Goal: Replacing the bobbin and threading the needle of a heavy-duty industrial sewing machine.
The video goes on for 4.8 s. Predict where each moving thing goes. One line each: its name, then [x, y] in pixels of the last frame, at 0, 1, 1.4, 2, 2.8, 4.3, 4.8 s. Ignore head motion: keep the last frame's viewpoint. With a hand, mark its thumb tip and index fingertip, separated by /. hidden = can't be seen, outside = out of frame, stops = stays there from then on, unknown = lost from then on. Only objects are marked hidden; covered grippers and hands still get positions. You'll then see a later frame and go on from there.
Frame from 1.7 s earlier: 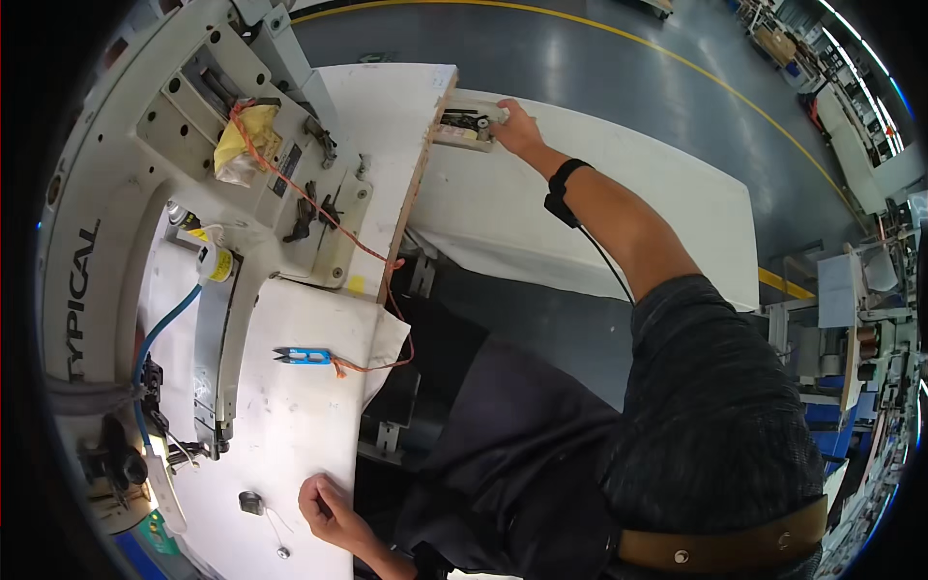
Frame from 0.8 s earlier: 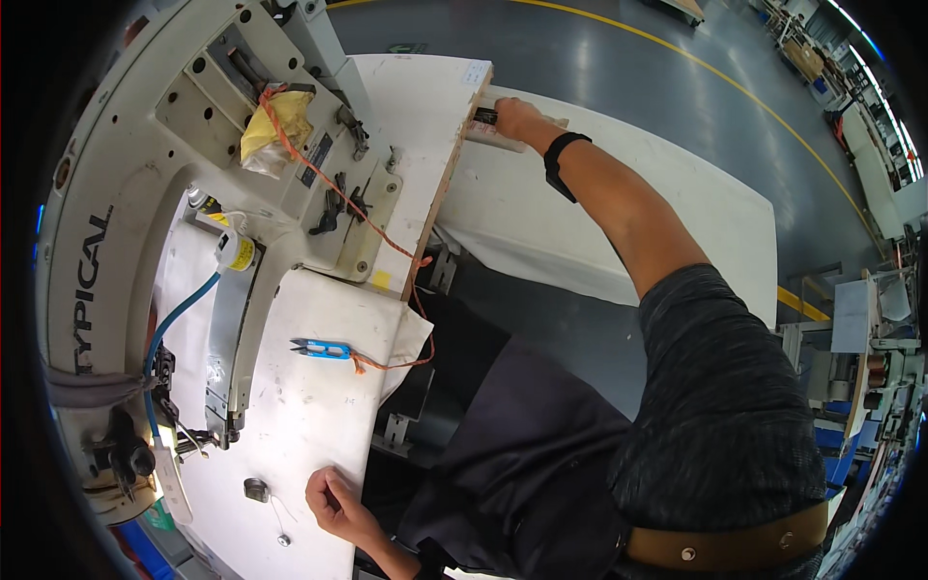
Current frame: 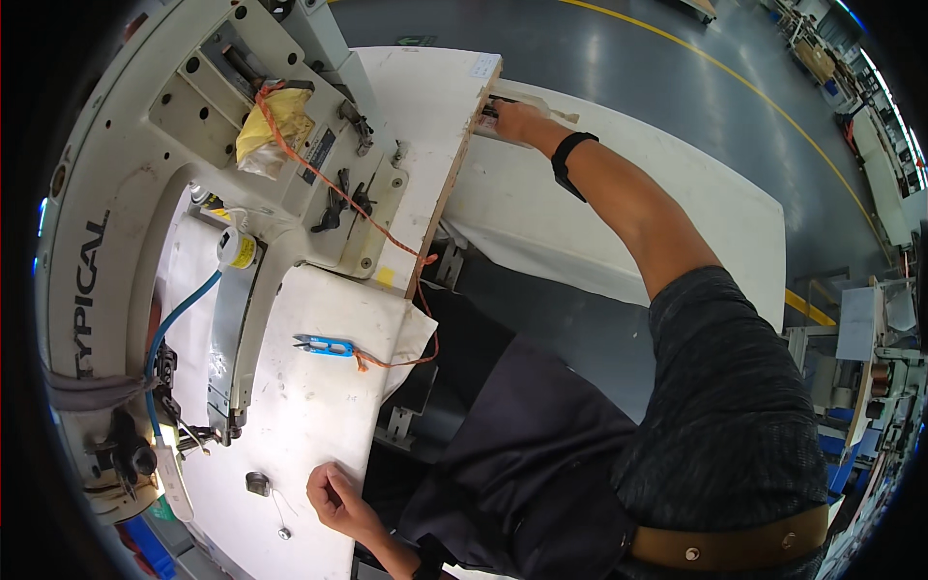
slim metal tweezers: hidden hidden hidden hidden hidden [443, 435] [347, 542]
right hand: [495, 120]/[497, 115] [494, 107]/[495, 104] [502, 107]/[504, 104] [500, 107]/[506, 106] [503, 115]/[508, 113] [486, 440]/[479, 430] [396, 537]/[394, 532]

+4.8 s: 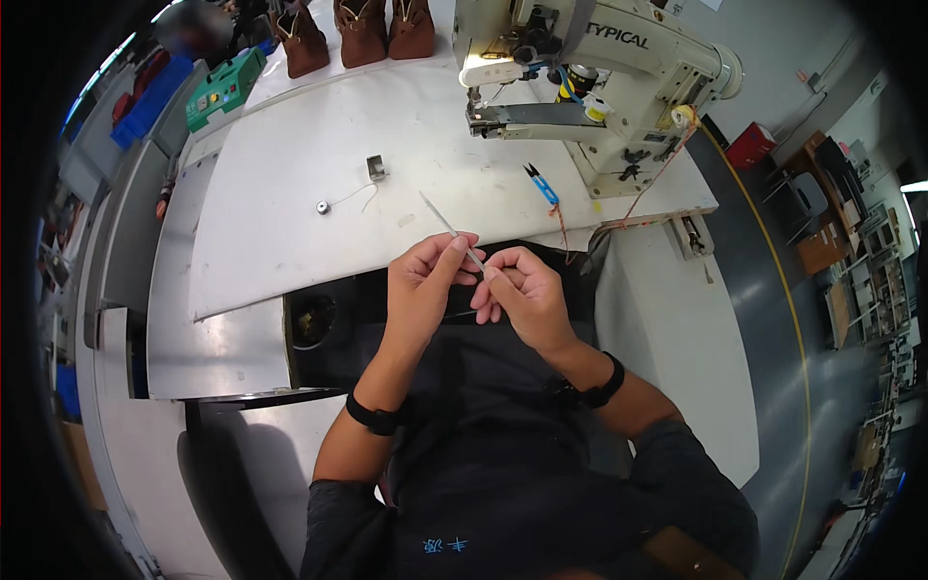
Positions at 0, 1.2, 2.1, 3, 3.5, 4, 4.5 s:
slim metal tweezers: [454, 233] [425, 228] [395, 150] [421, 138] [436, 143] [444, 145] [467, 165]
left hand: [459, 243]/[473, 236] [425, 232]/[427, 221] [394, 144]/[396, 144] [426, 130]/[433, 133] [454, 132]/[457, 133] [464, 137]/[462, 134] [479, 142]/[469, 134]
right hand: [490, 270]/[485, 270] [701, 255]/[698, 252] [693, 220]/[685, 224] [486, 218]/[476, 189] [498, 230]/[486, 202] [490, 223]/[481, 194] [481, 214]/[485, 199]

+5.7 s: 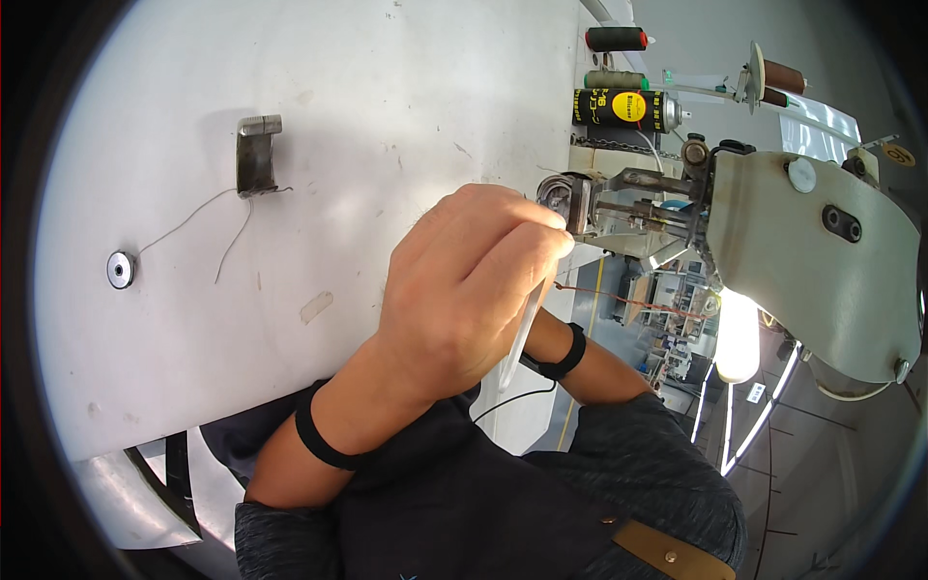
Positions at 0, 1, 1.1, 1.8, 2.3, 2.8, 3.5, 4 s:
slim metal tweezers: [525, 322] hidden hidden [465, 234] [473, 234] [476, 251] [485, 255] [478, 266]
left hand: [534, 257]/[551, 237] [545, 255]/[549, 240] [544, 254]/[544, 239] [510, 212]/[513, 201] [530, 208]/[513, 205] [539, 199]/[517, 206] [543, 205]/[520, 211] [532, 212]/[517, 216]
right hand: [433, 286]/[445, 253] [435, 290]/[442, 255] [434, 303]/[440, 266] [431, 280]/[440, 233] [438, 270]/[443, 232] [435, 269]/[441, 238] [434, 275]/[434, 235] [437, 271]/[440, 228]

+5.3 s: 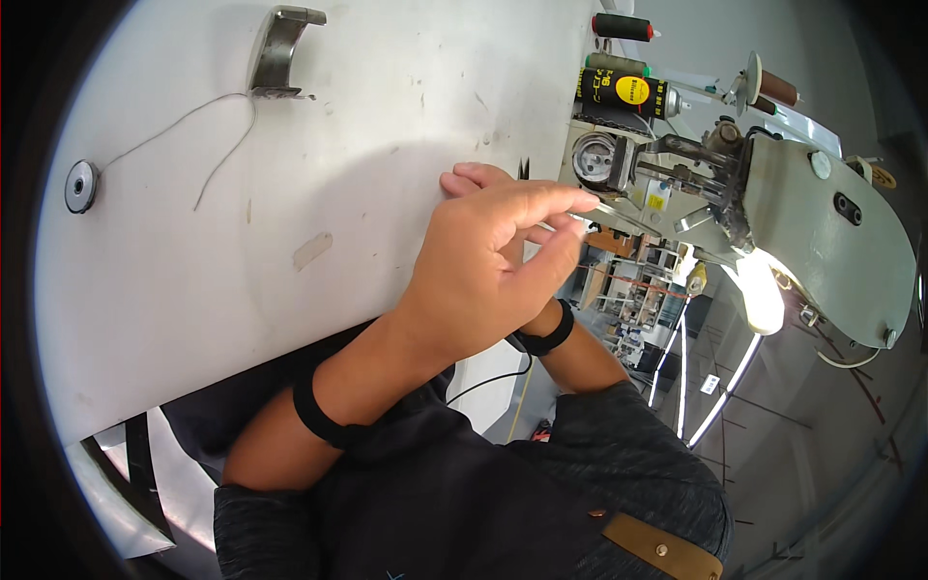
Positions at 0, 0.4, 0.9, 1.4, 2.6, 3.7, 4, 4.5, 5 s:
slim metal tweezers: [597, 220] [609, 217] [528, 260] [509, 263] hidden hidden hidden hidden hidden
left hand: [576, 245]/[584, 215] [547, 177]/[537, 162] [534, 237]/[523, 229] [546, 175]/[540, 183] [561, 178]/[572, 159] [561, 180]/[568, 161] [567, 175]/[579, 153] [568, 159]/[574, 145] [567, 162]/[571, 148]
right hand: [455, 212]/[451, 182] [433, 230]/[440, 187] [517, 258]/[477, 270] [514, 193]/[484, 193] [476, 197]/[482, 183] [475, 198]/[479, 193] [477, 195]/[482, 185] [494, 186]/[488, 179] [490, 185]/[483, 185]

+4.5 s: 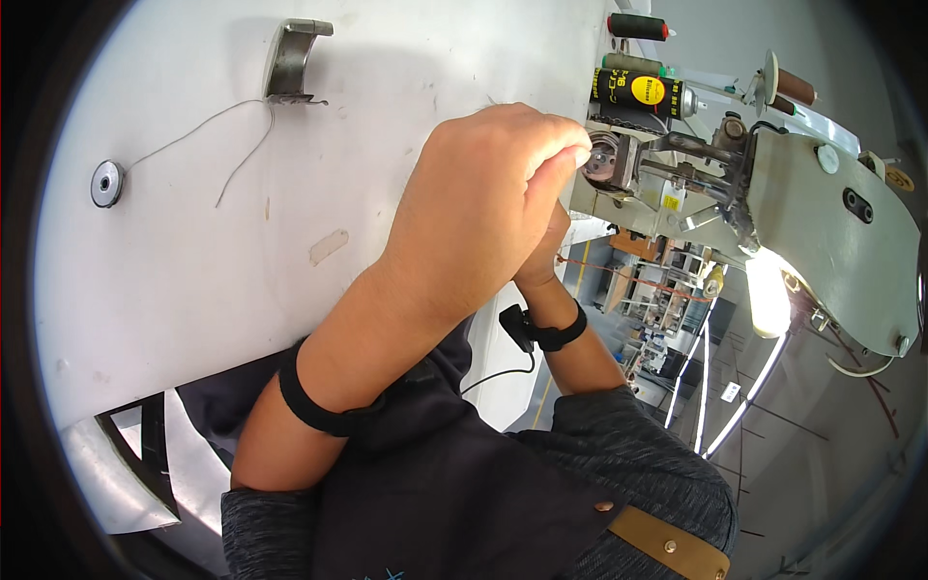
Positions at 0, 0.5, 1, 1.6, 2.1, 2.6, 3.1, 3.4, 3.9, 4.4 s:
slim metal tweezers: hidden hidden [576, 163] [580, 164] [583, 164] hidden hidden hidden [559, 136] [561, 141]
left hand: [568, 159]/[574, 145] [568, 162]/[572, 148] [562, 165]/[561, 149] [531, 180]/[555, 151] [541, 170]/[551, 152] [543, 163]/[551, 153] [543, 187]/[560, 165] [534, 183]/[568, 157] [528, 142]/[533, 132] [535, 146]/[539, 138]

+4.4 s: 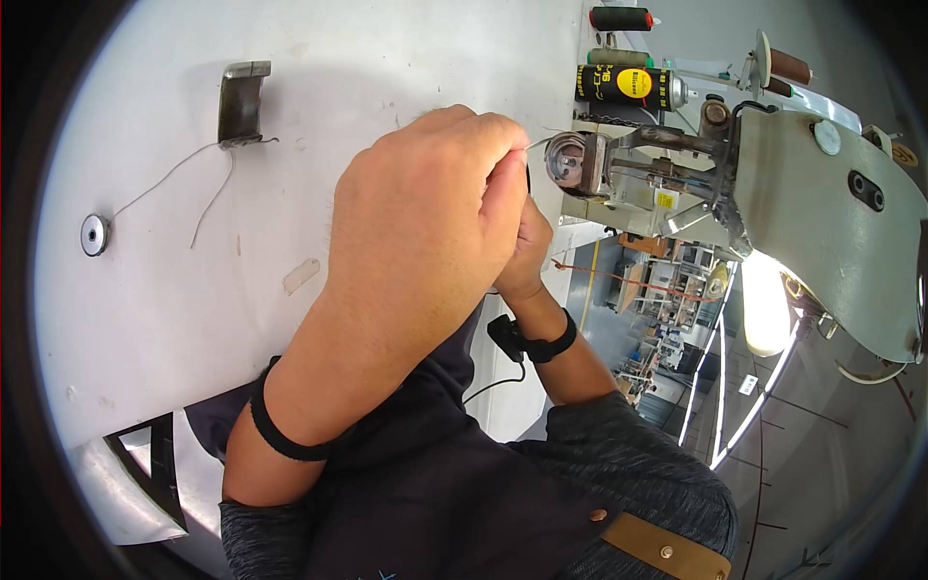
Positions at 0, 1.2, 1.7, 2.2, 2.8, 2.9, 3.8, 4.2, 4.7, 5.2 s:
slim metal tweezers: [529, 148] [547, 139] [536, 131] [525, 124] [438, 178] [430, 195] [536, 147] hidden hidden hidden
left hand: [502, 156]/[506, 147] [525, 148]/[526, 136] [508, 150]/[544, 123] [490, 127]/[495, 119] [449, 176]/[453, 167] [437, 194]/[438, 183] [512, 153]/[514, 137] [513, 131]/[524, 118] [511, 136]/[533, 129] [550, 166]/[569, 154]
right hand: [475, 196]/[474, 191] [475, 198]/[474, 192] [478, 196]/[475, 192] [476, 196]/[474, 194] [479, 202]/[473, 190] [489, 212]/[473, 191] [474, 178]/[463, 170] [471, 181]/[461, 166] stops

